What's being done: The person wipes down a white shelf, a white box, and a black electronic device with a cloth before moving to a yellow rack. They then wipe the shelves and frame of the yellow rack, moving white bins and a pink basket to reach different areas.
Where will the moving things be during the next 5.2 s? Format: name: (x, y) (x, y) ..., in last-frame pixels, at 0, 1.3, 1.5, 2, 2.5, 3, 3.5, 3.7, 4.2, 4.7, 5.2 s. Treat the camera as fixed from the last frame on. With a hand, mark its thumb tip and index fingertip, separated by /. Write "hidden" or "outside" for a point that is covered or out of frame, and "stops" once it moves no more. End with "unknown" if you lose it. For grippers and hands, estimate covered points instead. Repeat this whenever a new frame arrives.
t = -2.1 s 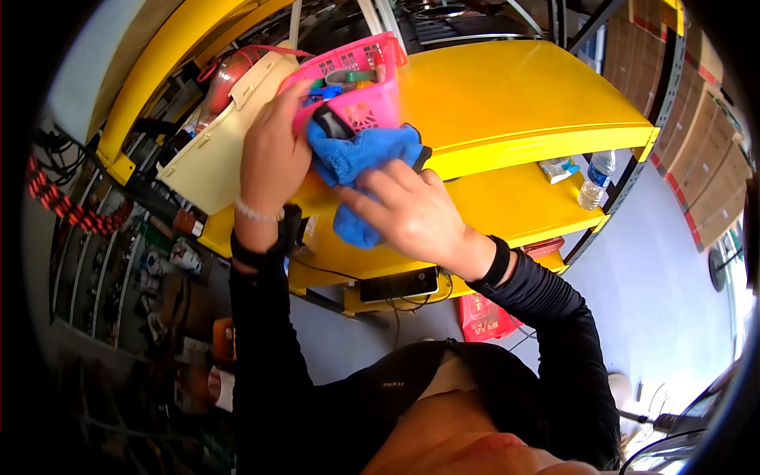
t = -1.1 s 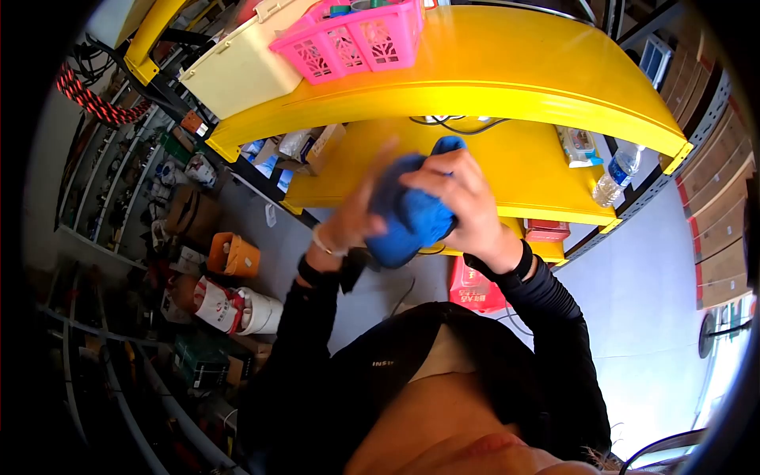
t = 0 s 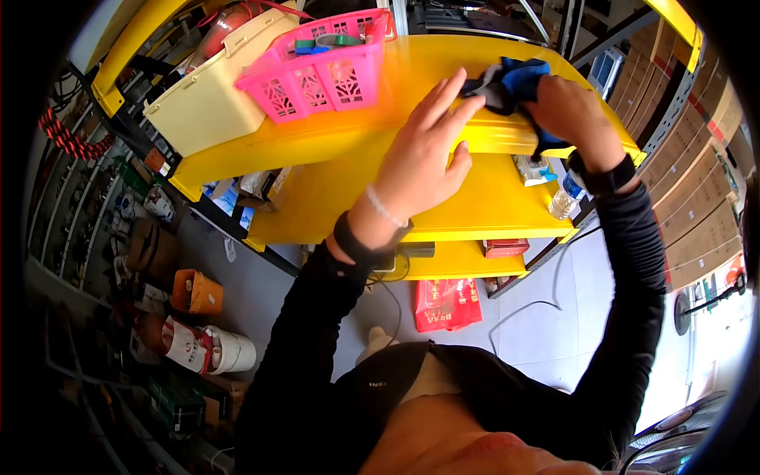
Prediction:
blue and gray cloth: (517, 90) (463, 35) (528, 54) (560, 101) (545, 129) (529, 201) (458, 243) (453, 251) (430, 213) (450, 200) (475, 203)
left hand: (458, 145)/(473, 101) (392, 152)/(393, 120) (392, 152)/(393, 116) (391, 150)/(395, 115) (392, 138)/(400, 116) (386, 462)/(406, 389) (352, 474)/(362, 441) (353, 468)/(359, 445) (399, 364)/(396, 359) (443, 225)/(431, 190) (459, 225)/(449, 193)
right hand: (523, 111)/(543, 86) (460, 34)/(451, 30) (523, 46)/(532, 45) (530, 89)/(561, 97) (549, 122)/(550, 110) (536, 196)/(541, 190) (449, 228)/(460, 214) (448, 232)/(458, 219) (446, 232)/(424, 222) (446, 205)/(456, 190) (468, 206)/(483, 194)

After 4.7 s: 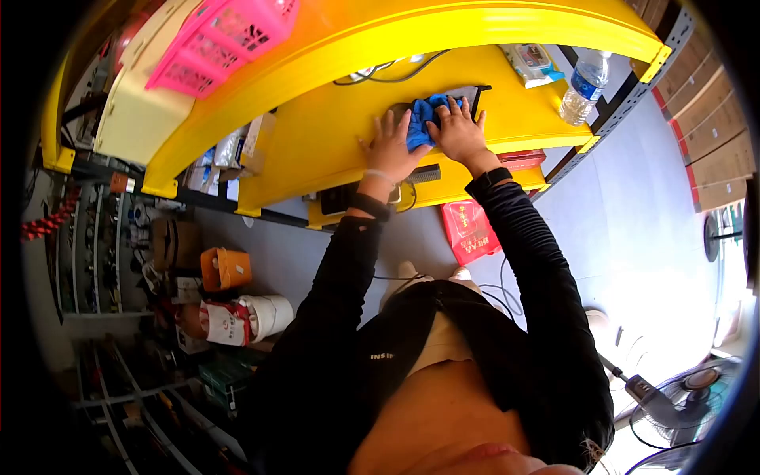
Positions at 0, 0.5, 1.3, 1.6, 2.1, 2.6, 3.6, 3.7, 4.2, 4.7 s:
blue and gray cloth: (435, 116) (466, 115) (304, 135) (299, 137) (293, 146) (277, 174) (489, 119) (468, 121) (335, 153) (306, 162)
left hand: (432, 147)/(410, 109) (451, 143)/(433, 109) (307, 161)/(286, 139) (302, 177)/(291, 152) (289, 181)/(280, 159) (280, 198)/(260, 174) (488, 161)/(474, 112) (467, 164)/(453, 117) (299, 188)/(285, 164) (233, 177)/(235, 172)
right hand: (431, 123)/(441, 103) (458, 120)/(475, 104) (307, 133)/(309, 106) (310, 113)/(311, 94) (283, 121)/(303, 113) (278, 187)/(288, 163) (491, 127)/(511, 106) (474, 130)/(496, 107) (336, 158)/(351, 129) (305, 166)/(319, 140)

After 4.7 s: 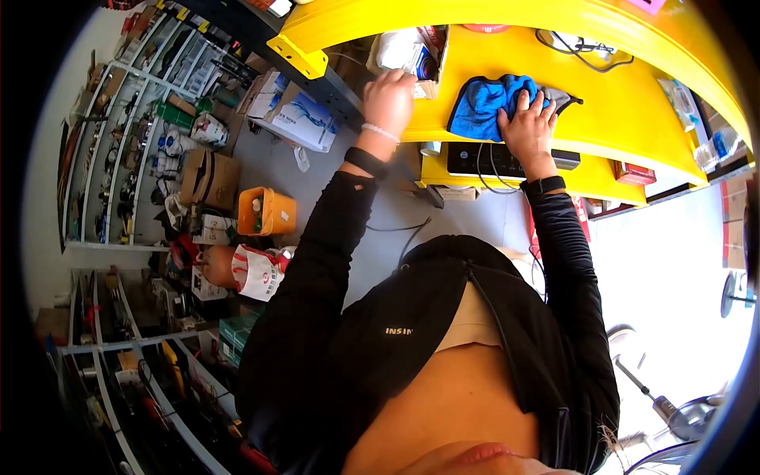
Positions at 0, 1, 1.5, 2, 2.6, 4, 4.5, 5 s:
blue and gray cloth: (501, 107) (509, 127) (466, 238) (288, 253) (217, 217) (172, 142) (172, 110) (173, 107)
left hand: (410, 87)/(412, 82) (505, 153)/(511, 120) (452, 242)/(454, 217) (288, 259)/(287, 241) (200, 230)/(204, 221) (166, 145)/(167, 145) (173, 112)/(173, 114) (160, 115)/(160, 115)
right hand: (501, 111)/(527, 90) (506, 152)/(515, 124) (478, 228)/(464, 216) (305, 213)/(318, 225) (228, 201)/(230, 201) (141, 105)/(141, 101) (173, 112)/(178, 108) (186, 90)/(188, 91)

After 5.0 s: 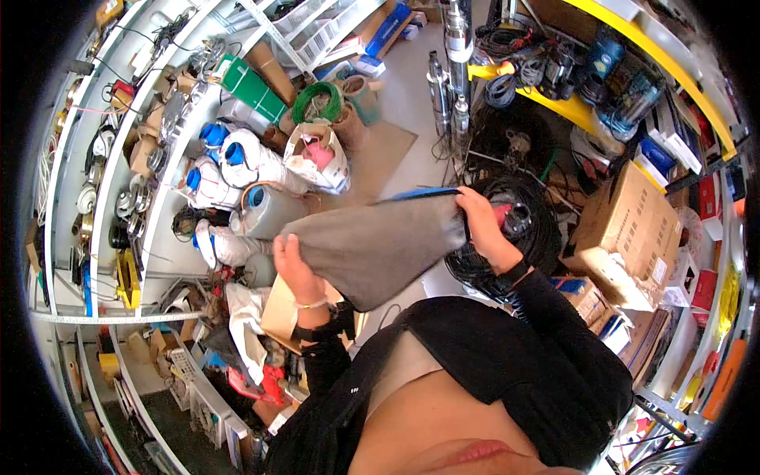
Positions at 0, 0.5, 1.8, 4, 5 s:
blue and gray cloth: (378, 243) (317, 130) outside outside hidden
left hand: (295, 234)/(296, 229) (263, 112)/(263, 110) outside outside unknown
right hand: (452, 201)/(446, 196) (390, 124)/(386, 133) outside outside unknown

